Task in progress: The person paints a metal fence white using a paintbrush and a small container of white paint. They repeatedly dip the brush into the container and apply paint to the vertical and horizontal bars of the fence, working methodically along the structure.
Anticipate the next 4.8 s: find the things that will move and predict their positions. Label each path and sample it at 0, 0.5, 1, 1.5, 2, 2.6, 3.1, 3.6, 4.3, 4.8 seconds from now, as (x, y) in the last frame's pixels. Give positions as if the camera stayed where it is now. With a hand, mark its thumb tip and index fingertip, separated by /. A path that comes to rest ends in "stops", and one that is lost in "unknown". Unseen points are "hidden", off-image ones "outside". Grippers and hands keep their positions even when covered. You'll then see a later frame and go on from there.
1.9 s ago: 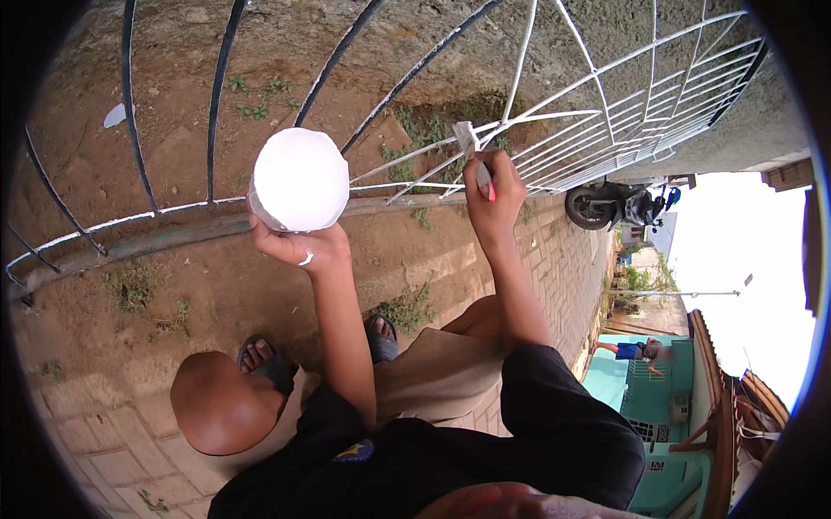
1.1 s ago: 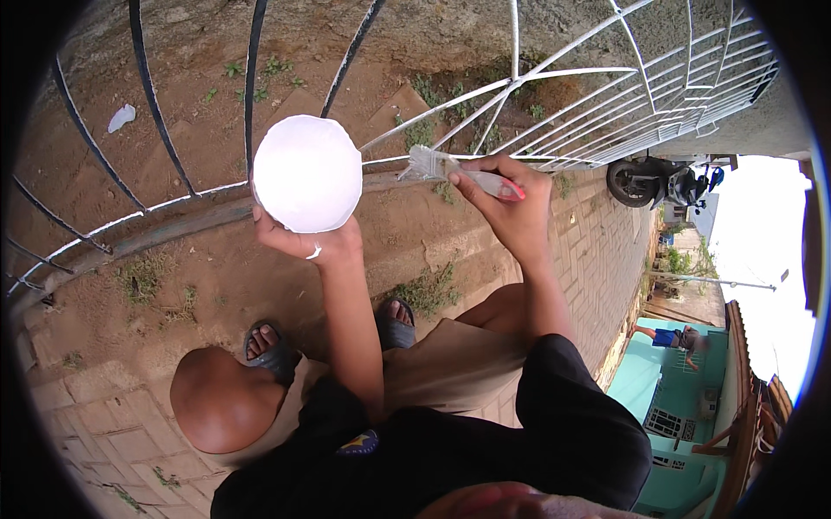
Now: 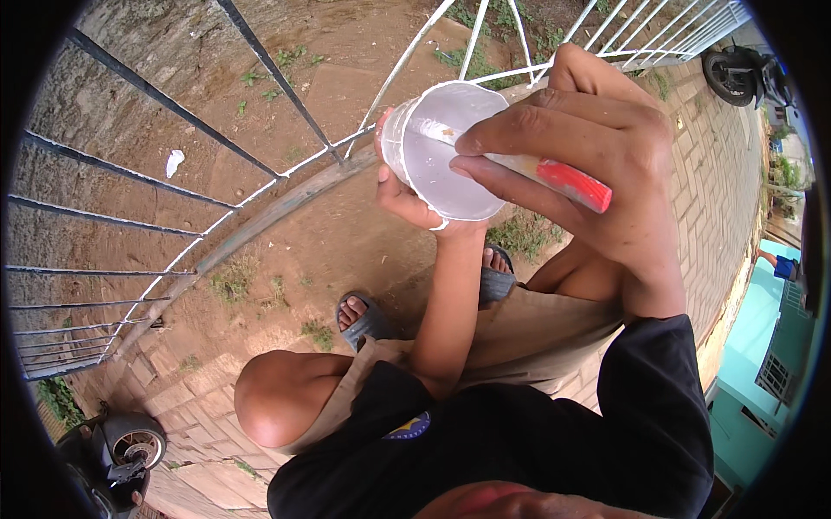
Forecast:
plastic cup of white paint: (444, 153) (425, 143) (405, 135) (360, 141) (352, 146) (348, 147) (345, 147) stops
paintbrush with red-tipped handle: (517, 163) (526, 118) (521, 71) (541, 11) (477, 77) (499, 51) (455, 92) (447, 101) (460, 111) (469, 83)
left hand: (377, 169)/(394, 104) (357, 172)/(364, 116) (341, 174)/(345, 125) (309, 194)/(314, 142) (303, 198)/(308, 143) (299, 199)/(304, 144) (298, 199)/(303, 145) (301, 195)/(304, 143) (297, 197)/(300, 147) (296, 199)/(297, 149)
right hand: (487, 164)/(486, 141) (504, 117)/(523, 95) (534, 49)/(544, 43) outside/(567, 1) (489, 71)/(492, 64) (505, 61)/(510, 51) (472, 107)/(461, 95) (473, 118)/(468, 108) (486, 119)/(481, 111) (484, 100)/(480, 92)

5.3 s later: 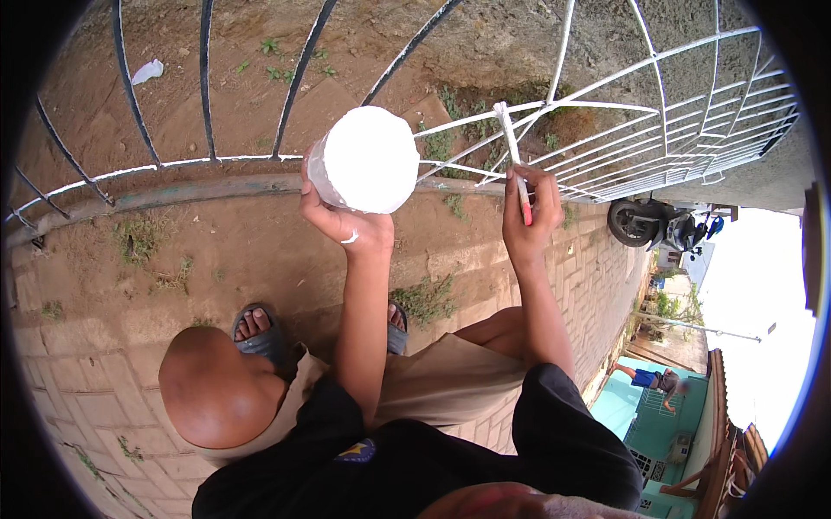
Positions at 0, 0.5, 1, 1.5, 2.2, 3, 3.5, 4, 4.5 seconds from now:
paintbrush with red-tipped handle: (515, 161) (460, 182) (508, 163) (521, 156) (480, 169) (510, 162) (532, 153) (551, 145) (547, 147)
right hand: (504, 178)/(509, 173) (472, 195)/(476, 188) (507, 176)/(511, 171) (521, 170)/(526, 165) (488, 181)/(494, 178) (515, 166)/(519, 168) (536, 161)/(541, 161) (558, 146)/(564, 149) (558, 146)/(564, 147)

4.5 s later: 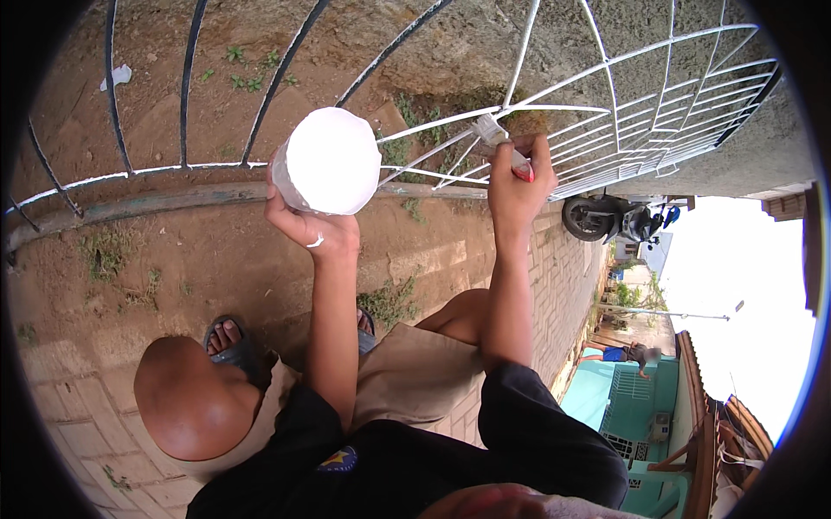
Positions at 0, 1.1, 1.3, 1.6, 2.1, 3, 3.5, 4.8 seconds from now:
plastic cup of white paint: (327, 162) (279, 160) (279, 159) (263, 173) (243, 192) (253, 188) (355, 193) (367, 211)
paintbrush with red-tipped handle: (503, 147) (377, 197) (380, 198) (386, 189) (371, 194) (505, 158) (540, 235) (497, 214)
left hand: (265, 187)/(282, 143) (232, 197)/(244, 152) (224, 203)/(236, 152) (219, 214)/(229, 160) (215, 226)/(228, 161) (227, 221)/(236, 162) (295, 199)/(306, 153) (319, 208)/(338, 166)
right hand: (513, 145)/(518, 146) (389, 216)/(386, 209) (390, 216)/(385, 207) (404, 209)/(391, 199) (389, 214)/(383, 207) (501, 172)/(512, 171) (584, 270)/(599, 259) (491, 217)/(508, 214)

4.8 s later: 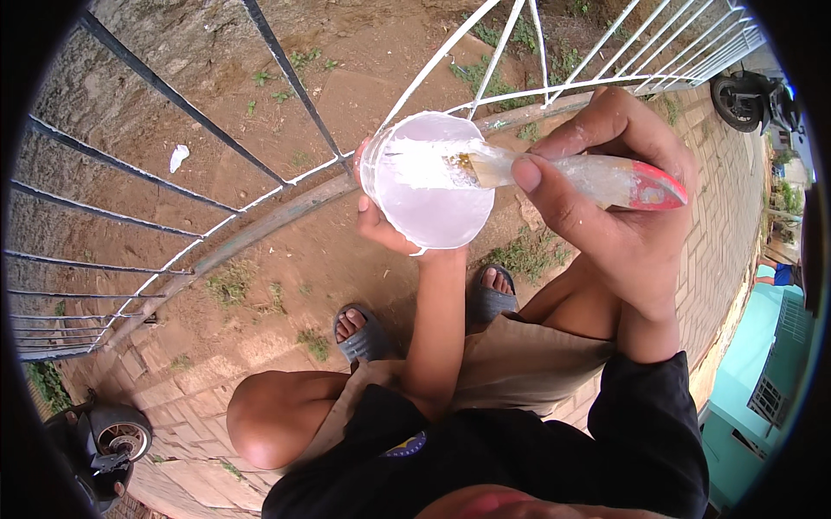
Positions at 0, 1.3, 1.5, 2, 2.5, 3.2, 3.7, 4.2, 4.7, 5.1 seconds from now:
plastic cup of white paint: (428, 179) (390, 166) (375, 171) (343, 156) (344, 153) (330, 155) (292, 169) (262, 229) (261, 216) (271, 212)
paintbrush with red-tipped handle: (532, 170) (528, 143) (544, 99) (474, 171) (461, 167) (574, 50) (616, 101) (510, 155) (400, 191) (419, 169)
left hand: (364, 201)/(377, 142) (331, 205)/(337, 151) (317, 215)/(327, 153) (294, 213)/(291, 168) (297, 209)/(292, 168) (281, 218)/(287, 162) (270, 223)/(277, 163) (259, 246)/(266, 183) (260, 230)/(276, 170) (272, 226)/(285, 170)
right hand: (523, 179)/(558, 163) (551, 145)/(590, 147) (557, 106)/(594, 112) (477, 188)/(520, 162) (477, 165)/(522, 146) (615, 48)/(617, 49) (642, 111)/(634, 110) (519, 169)/(525, 169) (410, 202)/(418, 199) (424, 185)/(433, 179)

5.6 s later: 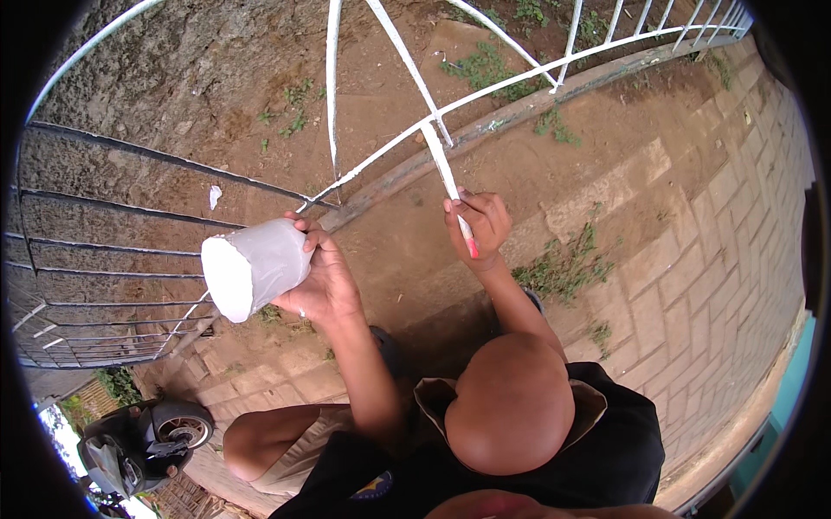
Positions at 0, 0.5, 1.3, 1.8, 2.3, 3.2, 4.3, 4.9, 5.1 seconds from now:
plastic cup of white paint: (255, 266) (256, 269) (256, 272) (251, 273) (251, 269) (225, 284) (224, 289) (217, 296) (218, 291)
paintbrush with red-tipped handle: (449, 186) (372, 219) (375, 229) (386, 230) (369, 221) (346, 234) (359, 212) (403, 166) (362, 196)
left hand: (251, 282)/(267, 223) (248, 287)/(264, 227) (246, 289)/(262, 228) (243, 287)/(257, 233) (244, 285)/(260, 227) (224, 298)/(242, 235) (223, 303)/(239, 243) stops
right hand: (449, 196)/(456, 198) (378, 228)/(388, 227) (384, 237)/(396, 235) (394, 232)/(402, 230) (374, 228)/(383, 230) (356, 239)/(363, 236) (368, 220)/(379, 221) (396, 179)/(410, 179) (370, 208)/(381, 206)

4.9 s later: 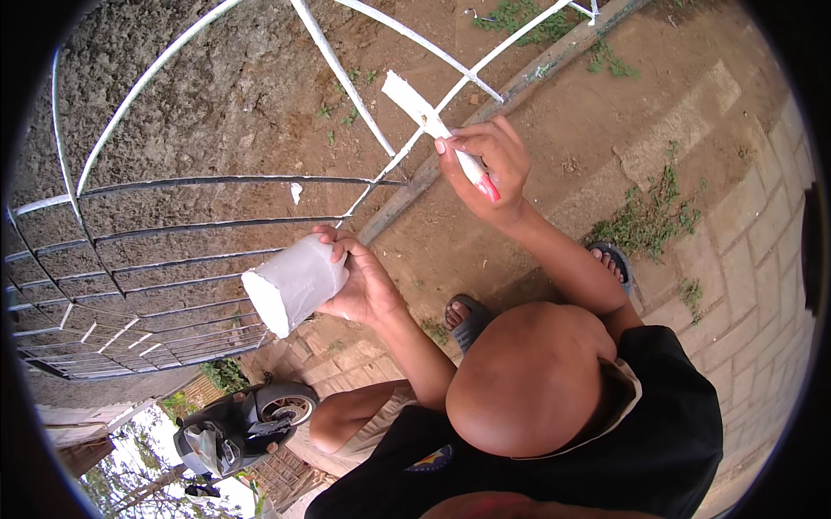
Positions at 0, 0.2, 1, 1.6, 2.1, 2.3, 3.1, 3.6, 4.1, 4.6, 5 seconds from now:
plastic cup of white paint: (295, 284) (295, 280) (296, 280) (307, 275) (312, 273) (310, 279) (321, 263) (325, 252) stops
paintbrush with red-tipped handle: (441, 134) (406, 171) (422, 125) (379, 177) (398, 83) (406, 63) (379, 54) (404, 63) (382, 61) (417, 73) hidden
left hand: (296, 294)/(306, 239) (295, 291)/(306, 235) (297, 290)/(308, 234) (307, 287)/(313, 235) (308, 286)/(310, 237) (305, 294)/(305, 244) (317, 286)/(313, 237) (323, 285)/(323, 238) (323, 288)/(323, 238) (322, 284)/(320, 236) (324, 279)/(320, 229)
right hand: (439, 148)/(450, 146) (418, 182)/(426, 178) (422, 144)/(439, 139) (400, 173)/(413, 169) (418, 107)/(440, 98) (432, 80)/(452, 74) (395, 76)/(397, 74) (422, 64)/(420, 59) (388, 53)/(394, 50) (426, 77)/(437, 71) unknown

